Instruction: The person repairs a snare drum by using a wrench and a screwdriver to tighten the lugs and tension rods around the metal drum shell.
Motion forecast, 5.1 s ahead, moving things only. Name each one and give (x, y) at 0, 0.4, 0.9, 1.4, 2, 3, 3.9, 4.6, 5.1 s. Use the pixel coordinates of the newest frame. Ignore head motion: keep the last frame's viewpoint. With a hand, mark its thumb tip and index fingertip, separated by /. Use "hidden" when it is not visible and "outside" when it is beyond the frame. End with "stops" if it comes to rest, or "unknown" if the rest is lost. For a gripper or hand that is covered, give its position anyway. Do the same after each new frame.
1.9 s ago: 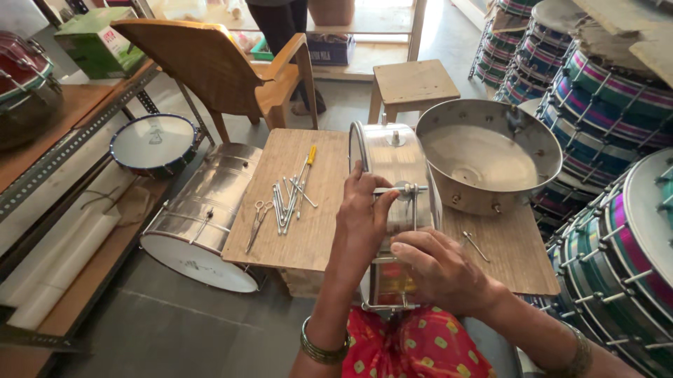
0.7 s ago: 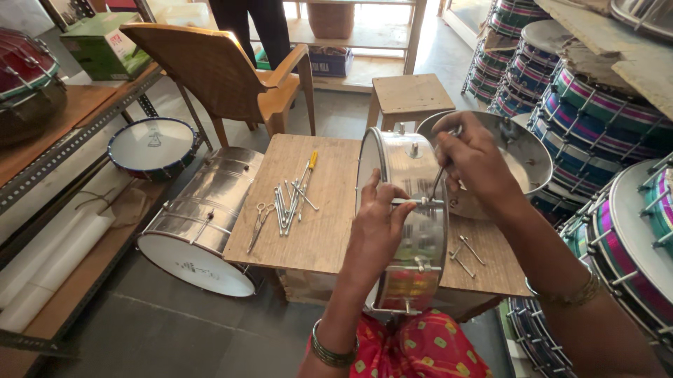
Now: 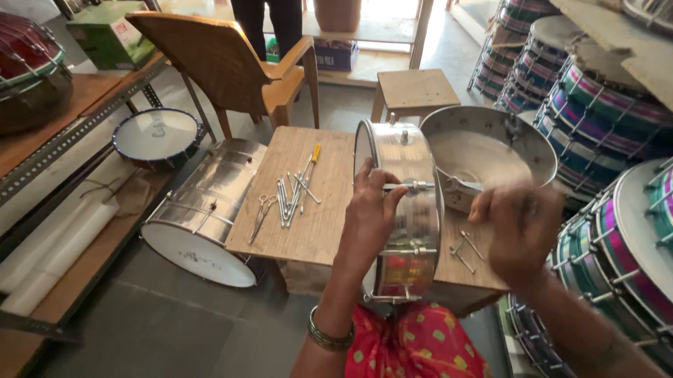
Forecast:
steel open-end wrench: (465, 184) (435, 170) (435, 212) (434, 170) (445, 196) (421, 189) (431, 166) (451, 158) (442, 168)
right hand: (497, 190)/(505, 192) (436, 136)/(428, 132) (426, 245)/(427, 242) (441, 132)/(432, 130) (456, 209)/(457, 224) (408, 230)/(406, 224) (428, 130)/(423, 127) (466, 124)/(459, 116) (427, 168)/(429, 156)

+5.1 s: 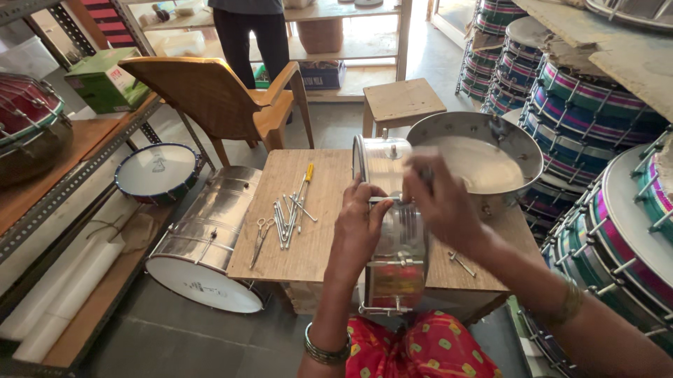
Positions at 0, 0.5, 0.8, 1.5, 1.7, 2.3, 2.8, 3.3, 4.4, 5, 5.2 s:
silver metal snare drum: (393, 223) (389, 218) (390, 215) (385, 214) (385, 211) (392, 212) (394, 214) (392, 215) stops
steel open-end wrench: (423, 176) (447, 211) (477, 229) hidden hidden hidden hidden hidden hidden hidden hidden
hooked steel tension rod: (391, 198) (386, 190) (385, 184) (386, 190) (385, 186) (388, 189) (392, 186) (388, 187) stops
left hand: (390, 200)/(381, 196) (377, 201)/(358, 178) (376, 200)/(354, 177) (378, 205)/(356, 178) (377, 204)/(357, 178) (379, 203)/(361, 179) (383, 204)/(365, 180) (379, 202)/(361, 179) (375, 204)/(357, 181) stops
right hand: (408, 178)/(410, 167) (462, 194)/(462, 196) (462, 179)/(453, 177) (407, 203)/(415, 187) (405, 208)/(408, 177) (410, 197)/(419, 192) (415, 197)/(423, 182) (412, 193)/(415, 178) (410, 205)/(411, 172) (409, 215)/(413, 178) (411, 225)/(414, 187)

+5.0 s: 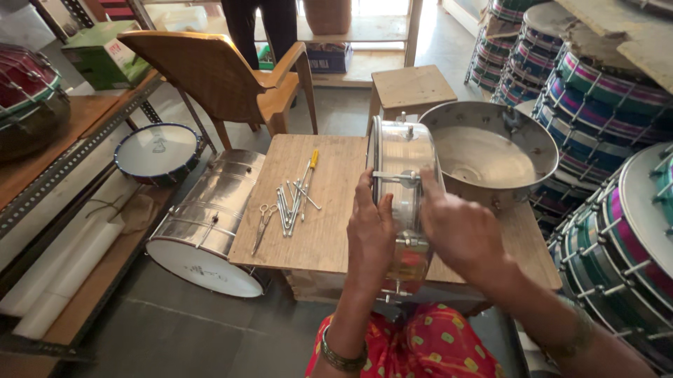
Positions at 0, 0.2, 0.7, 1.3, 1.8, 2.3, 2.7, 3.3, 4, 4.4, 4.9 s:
silver metal snare drum: (403, 206) (402, 207) (402, 209) (405, 210) (406, 208) (404, 208) (403, 208) (401, 209) (403, 209) (387, 207) (395, 213)
hooked steel tension rod: (399, 176) (395, 178) (398, 184) (404, 192) (405, 192) (406, 188) (405, 191) (397, 193) (405, 192) (420, 184) (403, 181)
left hand: (387, 192)/(367, 167) (387, 194)/(368, 170) (387, 195)/(367, 169) (392, 199)/(368, 174) (389, 199)/(371, 180) (384, 201)/(367, 180) (384, 201)/(369, 181) (381, 202)/(365, 185) (382, 201)/(370, 187) (365, 199)/(355, 182) (374, 207)/(364, 187)
right hand: (423, 205)/(428, 166) (425, 216)/(429, 175) (422, 214)/(430, 176) (427, 190)/(430, 173) (424, 187)/(428, 176) (420, 188)/(418, 171) (423, 186)/(422, 171) (420, 188)/(422, 174) (422, 187)/(424, 173) (436, 183)/(439, 172) (413, 158)/(407, 144)

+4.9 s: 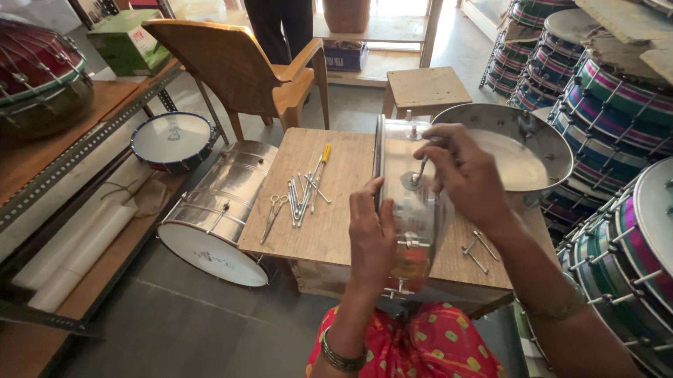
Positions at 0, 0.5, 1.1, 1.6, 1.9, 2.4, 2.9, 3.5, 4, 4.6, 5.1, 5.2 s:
silver metal snare drum: (408, 206) (414, 204) (409, 190) (406, 188) (402, 198) (393, 228) (400, 235) (413, 222) (413, 215) (418, 209) (409, 208) (409, 210)
steel open-end wrench: hidden hidden hidden hidden hidden hidden (496, 318) (522, 268) (460, 188) (463, 204) (432, 195) (433, 200)
hooked steel tension rod: (423, 165) (443, 155) (486, 224) (470, 233) stops
left hand: (388, 199)/(380, 179) (397, 192)/(394, 184) (412, 215)/(396, 201) (409, 210)/(394, 197) (407, 227)/(392, 216) (397, 245)/(378, 236) (382, 203)/(376, 195) (405, 212)/(402, 203) (409, 205)/(405, 195) (428, 211)/(426, 204) (403, 189)/(399, 181) (404, 190)/(402, 182)
right hand: (430, 152)/(425, 139) (440, 160)/(437, 143) (482, 226)/(487, 222) (461, 247)/(459, 237) (417, 282)/(413, 279) (407, 312)/(399, 306) (500, 291)/(483, 281) (597, 226)/(580, 257) (507, 141)/(491, 171) (453, 138)/(459, 154) (426, 219)/(436, 217) (421, 230)/(434, 227)

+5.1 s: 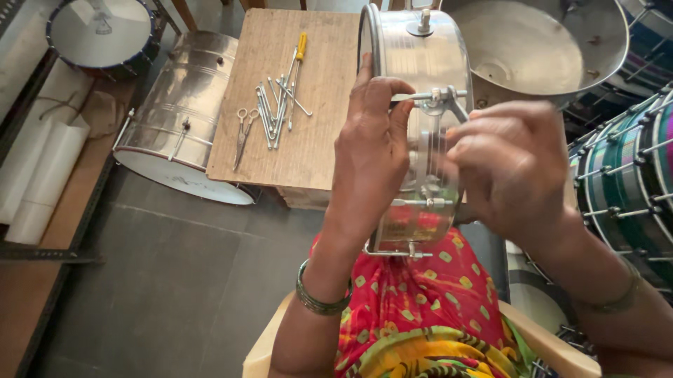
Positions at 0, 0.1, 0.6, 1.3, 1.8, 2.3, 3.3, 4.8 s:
silver metal snare drum: (416, 128) (416, 131) (424, 138) (423, 138) (427, 140) (433, 140) (438, 138) (454, 139)
steel open-end wrench: (459, 111) (459, 120) (550, 60) (515, 109) (493, 139) (509, 74) (542, 138) (533, 74)
left hand: (409, 99)/(403, 86) (410, 101)/(407, 86) (423, 123)/(417, 111) (437, 135)/(438, 118) (437, 116)/(435, 100) (441, 131)/(440, 118) (438, 112)/(427, 80) (454, 123)/(416, 103)
right hand: (445, 150)/(463, 148) (436, 165)/(459, 163) outside outside (477, 184)/(480, 195) outside (542, 191)/(538, 201) (553, 3)/outside

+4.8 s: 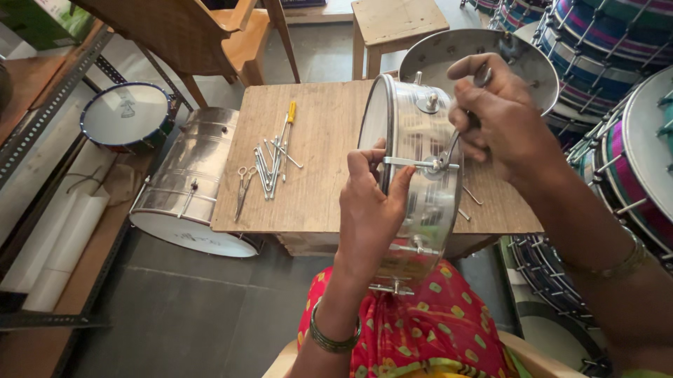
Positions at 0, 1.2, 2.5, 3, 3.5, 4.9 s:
silver metal snare drum: (412, 181) (393, 177) (398, 181) (400, 180) (400, 182) (406, 183)
steel open-end wrench: (461, 128) (453, 141) hidden hidden hidden hidden
left hand: (409, 168)/(379, 156) (383, 158)/(356, 151) (391, 162)/(362, 154) (395, 160)/(364, 152) (397, 162)/(368, 154) (401, 164)/(371, 154)
right hand: (461, 81)/(456, 75) (427, 132)/(432, 129) (432, 171)/(430, 139) (427, 175)/(422, 144) (432, 173)/(437, 150) (437, 176)/(447, 155)

